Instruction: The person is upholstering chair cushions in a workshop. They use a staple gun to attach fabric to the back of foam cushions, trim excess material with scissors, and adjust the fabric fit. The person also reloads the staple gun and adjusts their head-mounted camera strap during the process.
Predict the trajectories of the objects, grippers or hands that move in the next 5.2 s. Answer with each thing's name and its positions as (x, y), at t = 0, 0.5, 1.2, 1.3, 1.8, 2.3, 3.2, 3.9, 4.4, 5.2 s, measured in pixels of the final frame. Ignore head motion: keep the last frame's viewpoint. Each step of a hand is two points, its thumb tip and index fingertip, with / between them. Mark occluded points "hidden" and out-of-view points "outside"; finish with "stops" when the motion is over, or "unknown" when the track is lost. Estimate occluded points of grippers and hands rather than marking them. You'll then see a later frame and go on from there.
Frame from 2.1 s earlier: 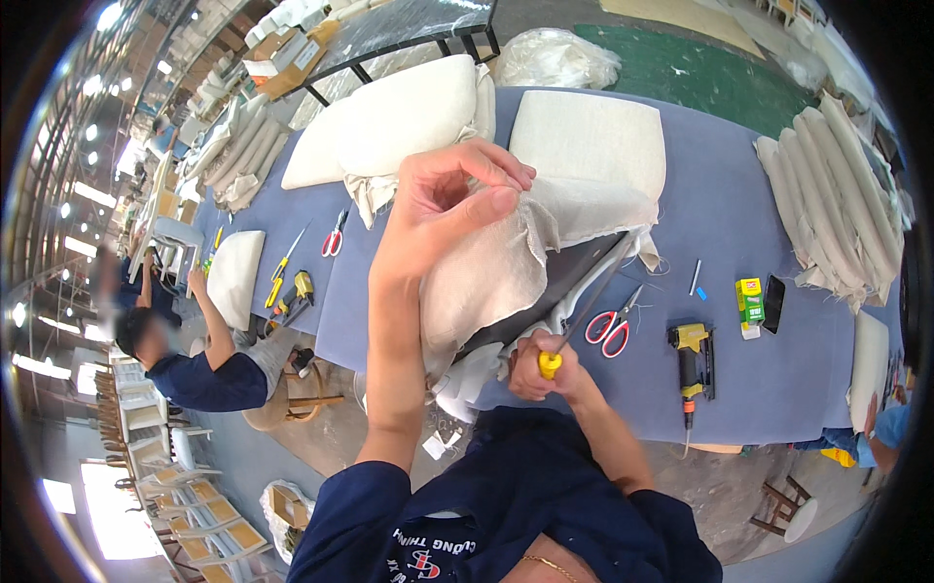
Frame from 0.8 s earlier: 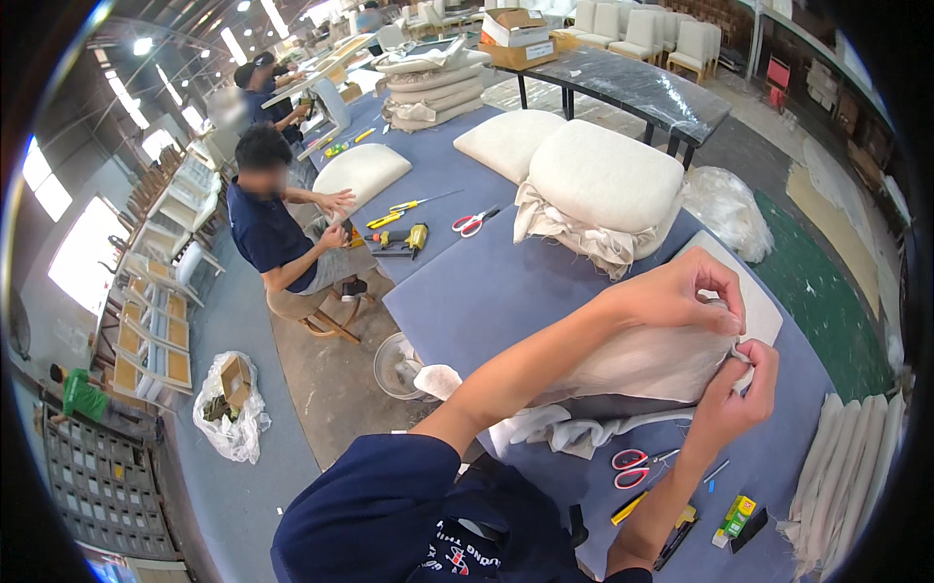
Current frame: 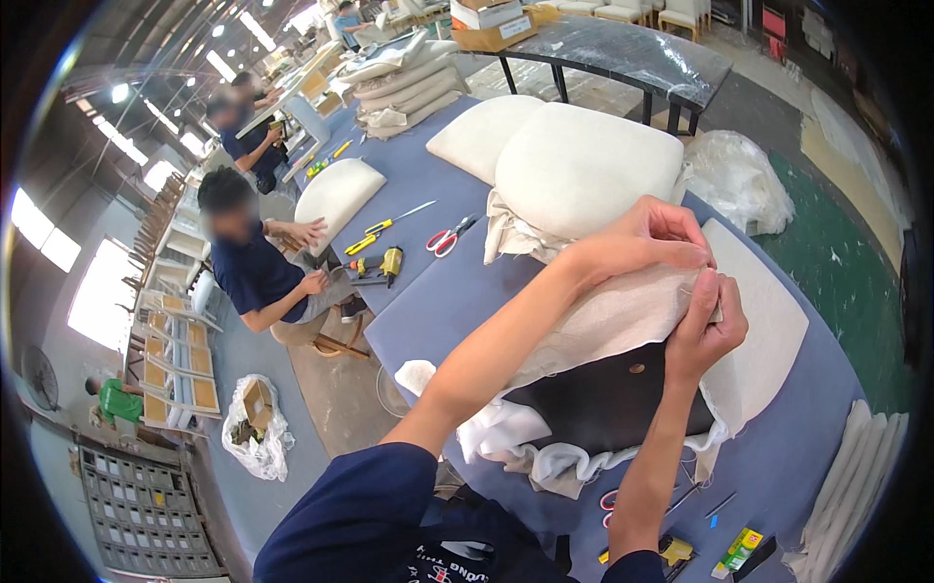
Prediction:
beige fabric cushion with black backing: (606, 364) (609, 415) (672, 530) (683, 514) (708, 499) (702, 529) outside outside (566, 581) (564, 535)
small blue plastic piece: (714, 520) (714, 520) (714, 520) (714, 520) (714, 520) (717, 538) outside outside outside (707, 563)
left hand: (698, 263)/(702, 262) (692, 360)/(711, 337) (662, 535)/(727, 501) (674, 513)/(735, 479) (683, 518)/(733, 478) (664, 545)/(698, 483) outside/(719, 579) outside outside (613, 508)/(668, 496)
right hand: (706, 268)/(699, 300) (701, 361)/(698, 384) (652, 541)/(664, 555) (661, 521)/(672, 533) (656, 510)/(668, 519) (724, 509)/(730, 506) outside outside outside (649, 562)/(677, 559)

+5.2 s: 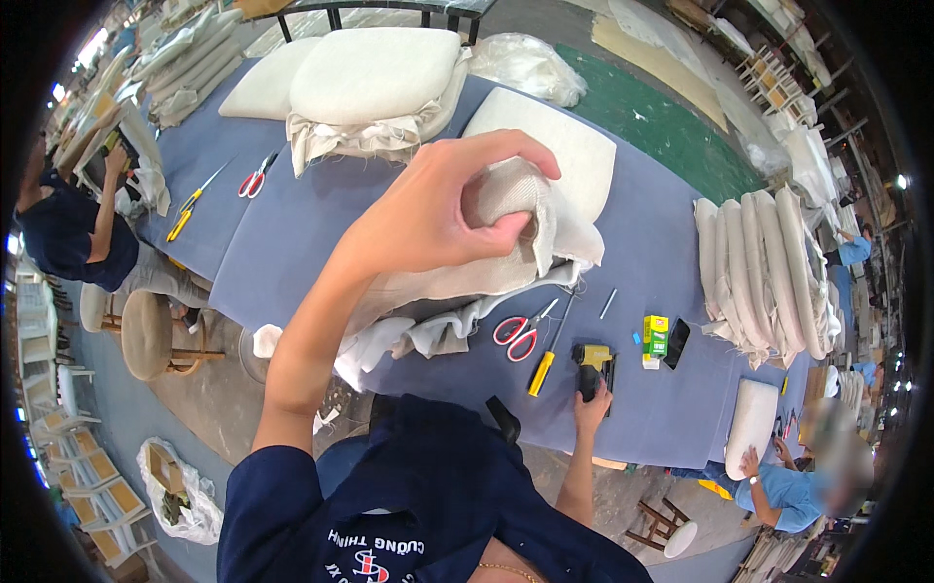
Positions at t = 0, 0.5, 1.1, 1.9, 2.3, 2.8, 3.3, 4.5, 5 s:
beige fabric cushion with black backing: (474, 277) (443, 291) (462, 303) (455, 313) (429, 289) (385, 298) (460, 251) (478, 364) (478, 364)
yellow pneumatic staple gun: (593, 370) (612, 368) (620, 360) (610, 375) (599, 412) (593, 376) (591, 395) stops
white batting scrap: (267, 341) (267, 341) (267, 341) (267, 341) (267, 341) (267, 341) (267, 341) (501, 184) (451, 245)
left hand: (499, 221)/(538, 182) (532, 235)/(564, 197) (555, 254)/(591, 224) (543, 274)/(584, 241) (381, 313)/(415, 237) (340, 297)/(332, 268) (430, 165)/(413, 88) (504, 231)/(476, 132) (510, 209)/(525, 237)
right hand: (581, 389)/(604, 375) (615, 366)/(617, 354) (612, 351)/(627, 300) (608, 354)/(626, 312) (595, 414)/(603, 371) (587, 383)/(604, 368) (457, 352)/(459, 335) (528, 182)/(511, 175) (530, 191)/(537, 222)

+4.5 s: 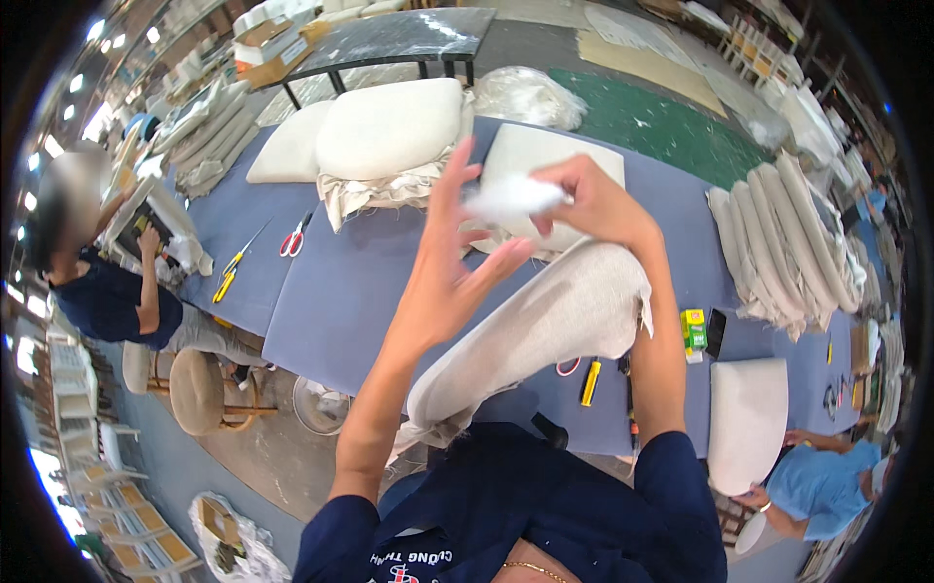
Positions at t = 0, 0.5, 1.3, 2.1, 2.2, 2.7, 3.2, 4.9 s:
beige fabric cushion with black backing: (533, 328) (533, 328) (423, 331) (415, 305) (420, 300) (443, 266) (466, 254) (455, 253)
white batting scrap: (514, 198) (495, 239) (408, 156) (448, 105) (457, 75) (424, 187) (334, 205) (322, 218)
left hand: (526, 241)/(489, 167) (529, 226)/(546, 247) (488, 338)/(470, 330) (473, 282)/(461, 264) (458, 257)/(452, 246) (395, 180)/(405, 196) (321, 197)/(335, 201) (471, 275)/(457, 285)
right hand: (539, 201)/(524, 197) (541, 207)/(554, 233) (463, 155)/(468, 152) (505, 117)/(507, 107) (520, 101)/(528, 91) (423, 214)/(435, 204) (560, 299)/(560, 297) (478, 293)/(485, 272)

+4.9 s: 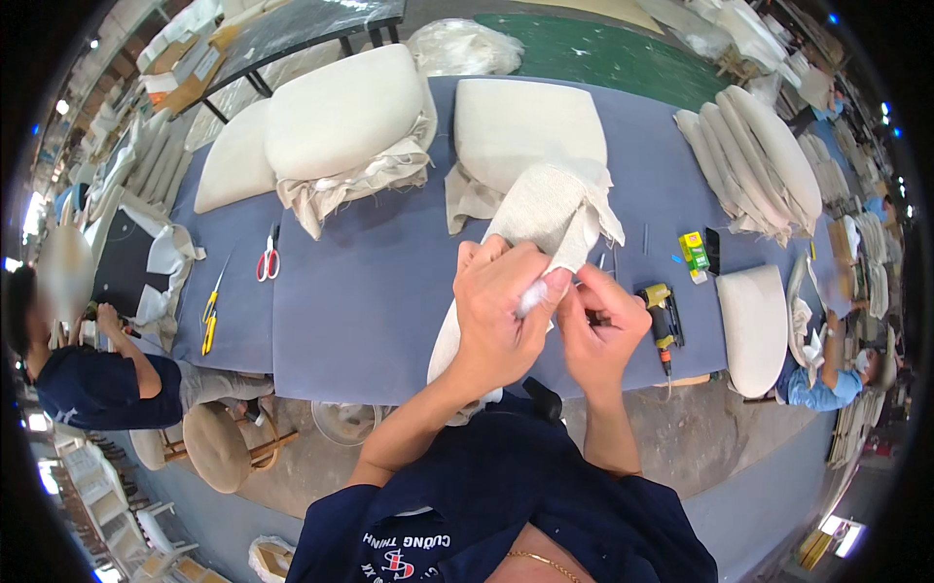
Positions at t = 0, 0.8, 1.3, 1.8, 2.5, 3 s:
beige fabric cushion with black backing: (533, 248) (598, 313) (606, 311) (595, 305) stops
left hand: (563, 271)/(544, 284) (653, 339)/(688, 298) (669, 335)/(692, 304) (647, 313)/(669, 290) (652, 322)/(670, 297) (653, 324)/(672, 301)
right hand: (555, 283)/(559, 260) (629, 374)/(625, 372) (636, 387)/(632, 397) (606, 372)/(602, 381) (607, 375)/(601, 381) (636, 382)/(617, 393)

